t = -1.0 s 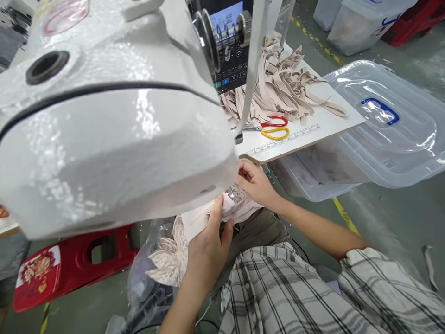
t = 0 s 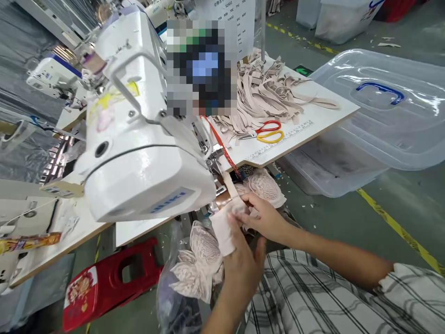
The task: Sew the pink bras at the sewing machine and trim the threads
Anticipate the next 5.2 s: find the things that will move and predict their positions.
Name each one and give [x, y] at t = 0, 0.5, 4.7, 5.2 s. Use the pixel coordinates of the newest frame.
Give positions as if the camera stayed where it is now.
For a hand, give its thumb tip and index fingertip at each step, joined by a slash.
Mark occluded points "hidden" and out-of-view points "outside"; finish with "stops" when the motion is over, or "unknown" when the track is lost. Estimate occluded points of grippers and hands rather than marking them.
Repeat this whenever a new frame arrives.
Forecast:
pink lace bra: [238, 208] [252, 208] [157, 196] [160, 188]
pink lace bra: [200, 260] [200, 260] [200, 260] [194, 270]
left hand: [256, 238]/[227, 216] [242, 249]/[242, 231] [123, 227]/[133, 226] [197, 293]/[198, 312]
right hand: [236, 212]/[239, 209] [254, 224]/[257, 229] [133, 192]/[141, 177] [210, 275]/[200, 260]

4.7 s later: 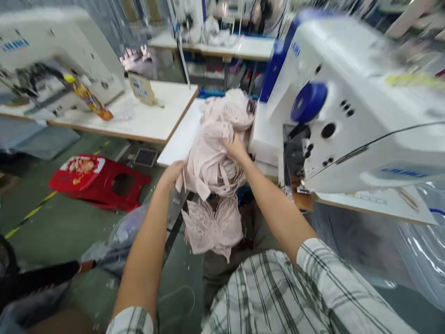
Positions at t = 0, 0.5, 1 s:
pink lace bra: [213, 225] [210, 233] [245, 277]
left hand: [195, 156]/[197, 162] [204, 250]/[199, 265] [234, 313]/[227, 271]
right hand: [221, 138]/[230, 133] [226, 246]/[221, 229] unknown

